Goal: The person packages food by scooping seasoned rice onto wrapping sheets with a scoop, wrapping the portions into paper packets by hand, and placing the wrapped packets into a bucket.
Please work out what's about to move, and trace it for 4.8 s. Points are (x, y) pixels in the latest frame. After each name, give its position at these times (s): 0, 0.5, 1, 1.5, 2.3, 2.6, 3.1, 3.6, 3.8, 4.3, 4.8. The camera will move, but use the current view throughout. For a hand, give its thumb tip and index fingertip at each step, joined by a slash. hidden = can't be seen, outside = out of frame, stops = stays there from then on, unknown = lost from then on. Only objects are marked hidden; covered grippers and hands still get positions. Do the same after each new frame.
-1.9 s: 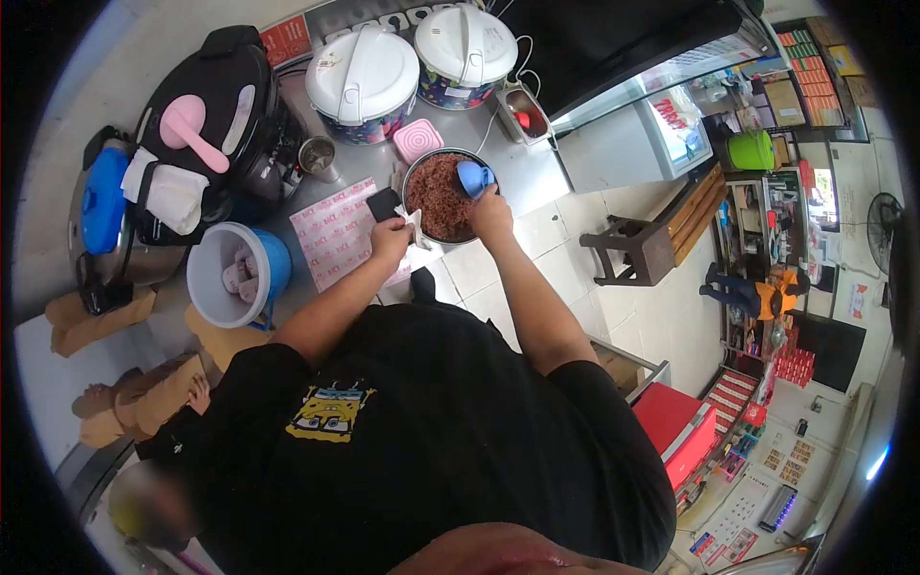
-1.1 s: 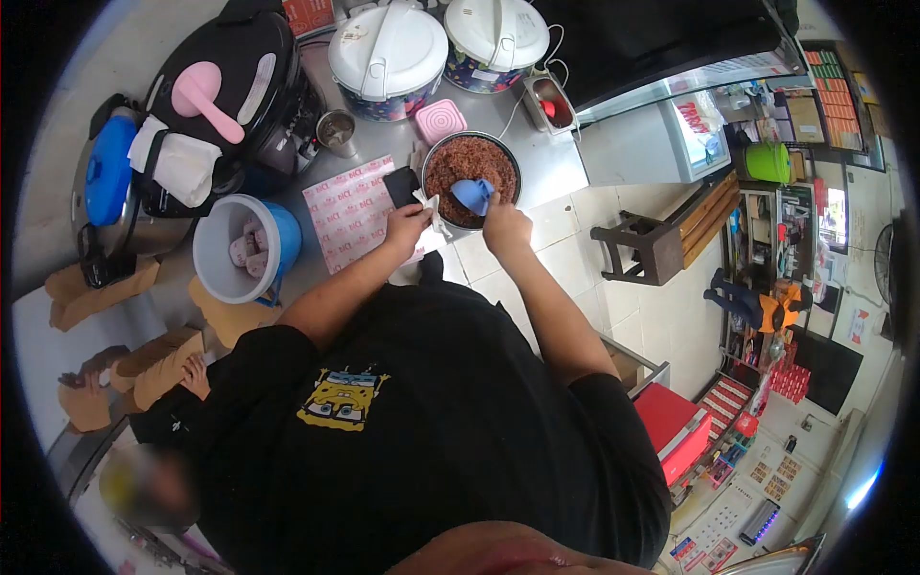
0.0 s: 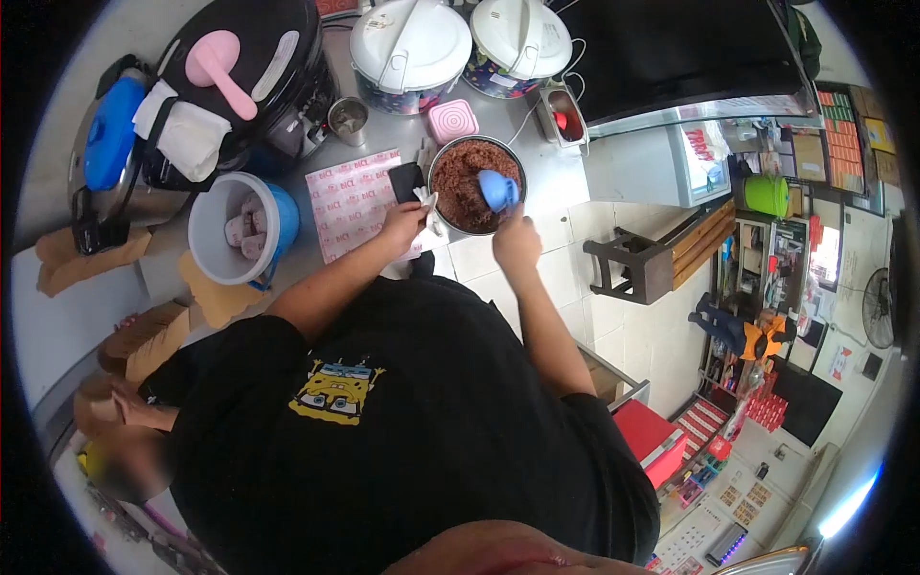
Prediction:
blue plastic scoop: (497, 191) (467, 203) (463, 205) (492, 195) (464, 203) (475, 194) (487, 193) (460, 205) (462, 202) (488, 195) (478, 194)
small crumpled white cloth: (428, 206) (430, 207) (432, 207) (430, 207) (431, 206) (429, 206) (426, 204) (427, 201) (428, 201) (408, 161) (413, 146)
left hand: (426, 207)/(429, 206) (429, 209)/(430, 206) (433, 209)/(432, 205) (429, 209)/(429, 206) (433, 209)/(430, 204) (430, 208)/(430, 204) (426, 206)/(427, 203) (429, 203)/(427, 200) (427, 201)/(424, 197) (408, 161)/(410, 160) (377, 190)/(372, 193)
right hand: (507, 223)/(517, 213) (488, 220)/(496, 215) (485, 215)/(490, 215) (507, 221)/(516, 205) (486, 213)/(487, 211) (496, 204)/(497, 201) (512, 213)/(516, 204) (482, 221)/(487, 217) (487, 214)/(487, 208) (509, 213)/(505, 215) (493, 222)/(485, 226)

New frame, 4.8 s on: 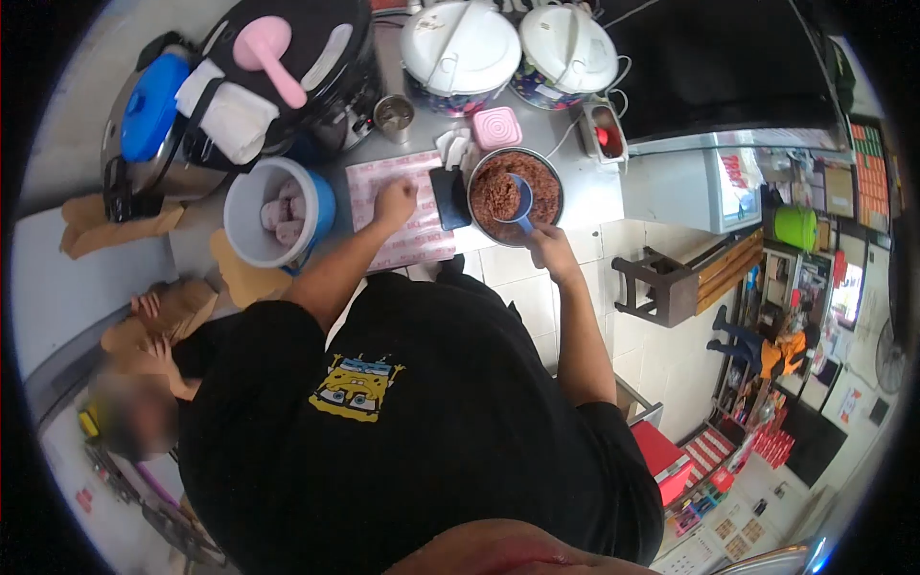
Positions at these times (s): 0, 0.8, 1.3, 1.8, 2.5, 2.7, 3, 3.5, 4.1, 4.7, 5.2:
blue plastic scoop: (516, 203) (404, 211) (456, 198) (503, 219) stops
pink printed rice wrapper: (401, 218) (401, 218) (401, 218) (401, 218) (394, 213) (390, 222) (385, 227) (376, 249) (379, 246) (380, 240) (375, 248)
left hand: (417, 189)/(411, 191) (382, 249)/(369, 254) (384, 248)/(377, 249) (371, 240)/(372, 245) (407, 287)/(390, 254) (400, 288)/(387, 257) (353, 263)/(338, 238) (351, 274)/(353, 269) (379, 274)/(366, 244) (395, 280)/(386, 245) (387, 282)/(383, 255)
right hand: (529, 231)/(521, 235) (432, 252)/(414, 219) (469, 243)/(474, 212) (511, 262)/(510, 237) (418, 254)/(410, 248) (405, 263)/(396, 259) (418, 261)/(412, 255) (420, 253)/(421, 253) (420, 223)/(425, 225) (388, 202)/(389, 193) (392, 253)/(391, 249)

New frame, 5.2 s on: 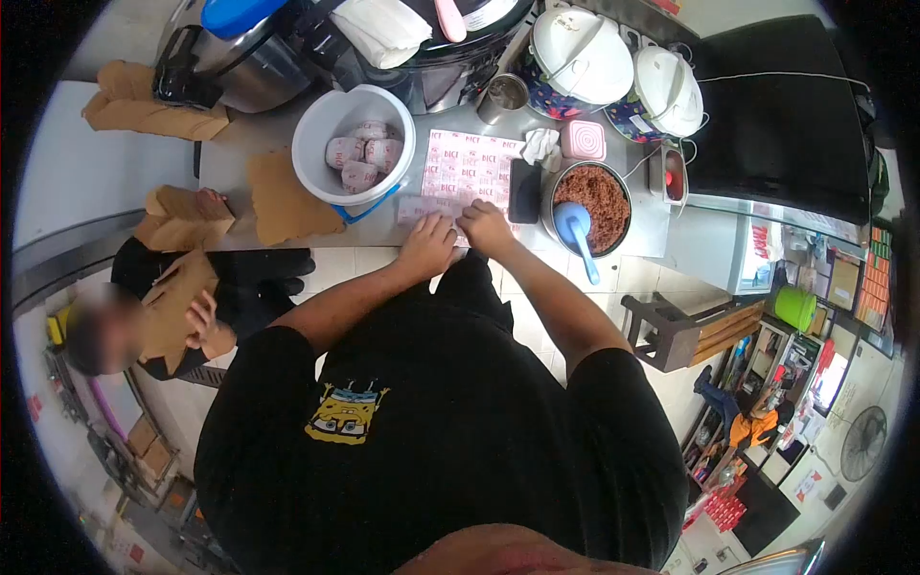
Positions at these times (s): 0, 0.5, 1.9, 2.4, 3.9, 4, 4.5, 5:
pink printed rice wrapper: (447, 218) (447, 223) (448, 213) (446, 210) (423, 212) (422, 223) (436, 228) (362, 127)
left hand: (451, 256)/(455, 228) (414, 231)/(422, 221) (423, 209)/(423, 202) (429, 228)/(427, 210) (421, 238)/(409, 197) (418, 249)/(409, 208) (436, 247)/(443, 208) (385, 129)/(365, 127)
right hand: (464, 229)/(464, 224) (476, 234)/(474, 227) (471, 215)/(481, 205) (463, 225)/(467, 217) (441, 214)/(418, 185) (431, 224)/(419, 199) (431, 250)/(428, 223) (599, 252)/(589, 245)

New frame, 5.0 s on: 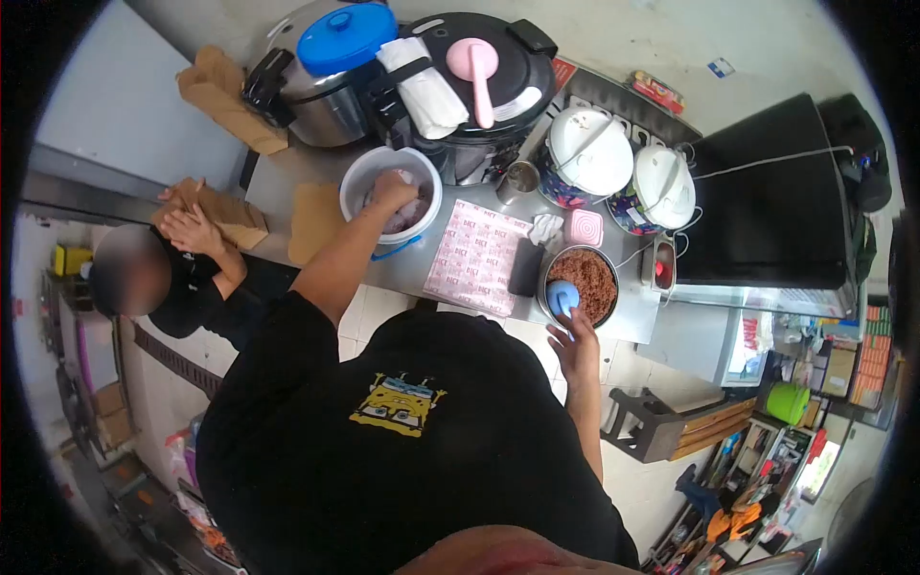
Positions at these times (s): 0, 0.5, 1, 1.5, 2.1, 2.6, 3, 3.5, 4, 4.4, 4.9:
blue plastic scoop: (563, 300) (568, 305) (577, 302) (567, 279) (562, 282) (571, 293) (582, 293) (554, 289) (564, 287) (591, 301) (529, 271)
left hand: (418, 189)/(403, 183) (422, 186)/(407, 187) (506, 230)/(497, 216) (536, 281)/(535, 276) (543, 281)/(545, 277) (546, 281)/(540, 281) (540, 286)/(534, 279) (541, 295)/(541, 282) (546, 294)/(546, 282) (503, 291)/(497, 279) (445, 290)/(434, 276)
right hand: (575, 314)/(569, 310) (571, 346)/(592, 336) (591, 325)/(599, 302) (582, 300)/(590, 289) (578, 301)/(576, 301) (586, 307)/(584, 304) (588, 318)/(604, 302) (567, 306)/(569, 305) (580, 305)/(577, 303) (601, 324)/(594, 324) (547, 295)/(541, 291)

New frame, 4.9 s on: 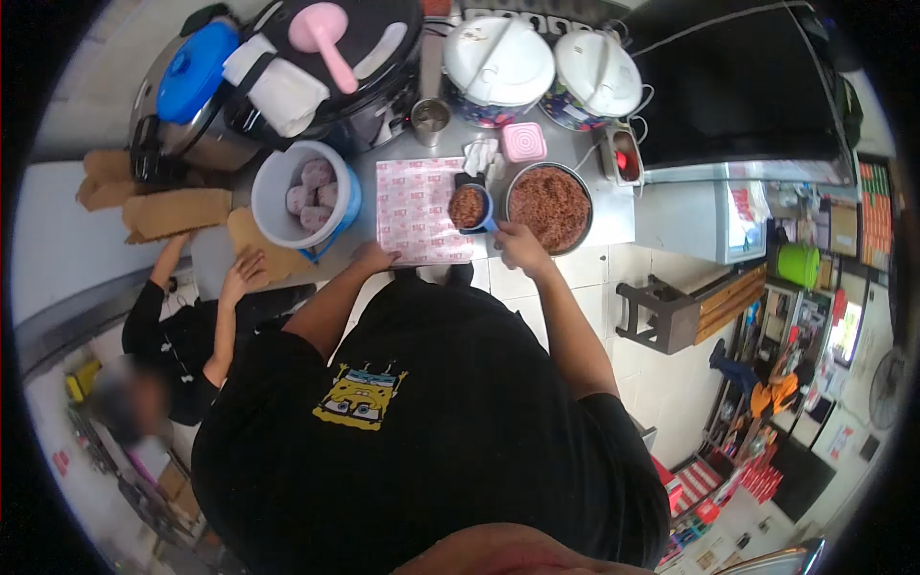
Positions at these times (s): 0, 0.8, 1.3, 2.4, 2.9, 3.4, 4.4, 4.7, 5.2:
blue plastic scoop: (473, 210) (422, 209) (534, 227) stops
pink printed rice wrapper: (424, 211) (424, 211) (424, 211) (419, 211) (416, 225) (407, 245) (405, 236) (404, 240) (407, 247)
left hand: (400, 255)/(386, 244) (402, 253)/(391, 254) (399, 247)/(394, 246) (402, 242)/(402, 236) (389, 266)/(383, 233) (375, 270)/(380, 264) (409, 274)/(405, 243) (411, 271)/(404, 240) (402, 266)/(402, 243)
right hand: (496, 233)/(489, 229) (447, 239)/(433, 213) (536, 265)/(542, 238) (436, 254)/(435, 241) (435, 266)/(425, 259) (447, 264)/(442, 259) (433, 229)/(441, 226) (412, 219)/(411, 195) (410, 236)/(409, 233)

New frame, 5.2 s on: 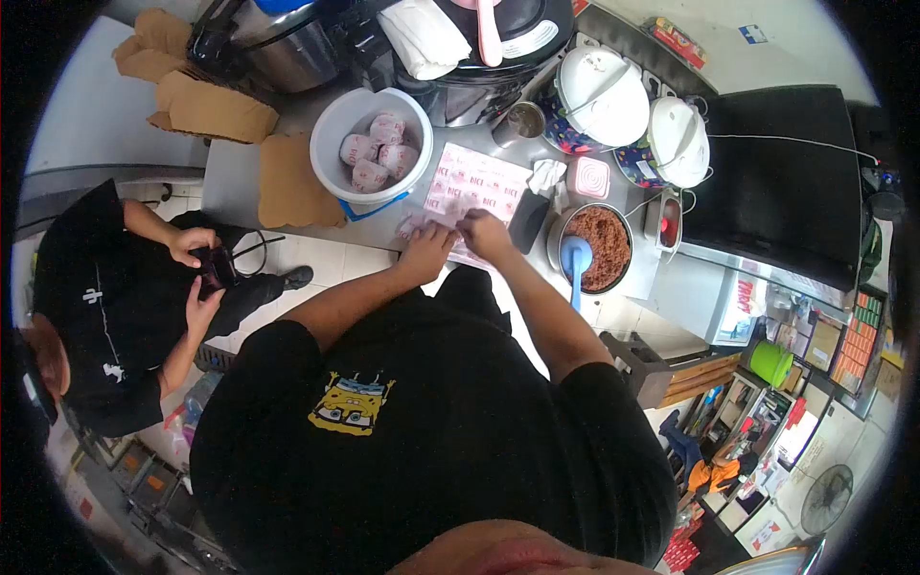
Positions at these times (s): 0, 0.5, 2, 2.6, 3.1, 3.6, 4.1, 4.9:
pink printed rice wrapper: (451, 239) (452, 237) (450, 219) (455, 209) (465, 190) (422, 249) (360, 146) (397, 158)
left hand: (443, 256)/(451, 233) (424, 252)/(435, 239) (437, 221)/(431, 215) (448, 226)/(447, 218) (442, 217)/(450, 183) (422, 276)/(427, 234) (337, 219)/(316, 192) (321, 264)/(311, 253)
right hand: (463, 229)/(462, 226) (468, 254)/(467, 246) (468, 218)/(474, 218) (458, 218)/(465, 197) (488, 192)/(470, 165) (417, 245)/(410, 224) (352, 147)/(357, 135) (509, 136)/(551, 138)

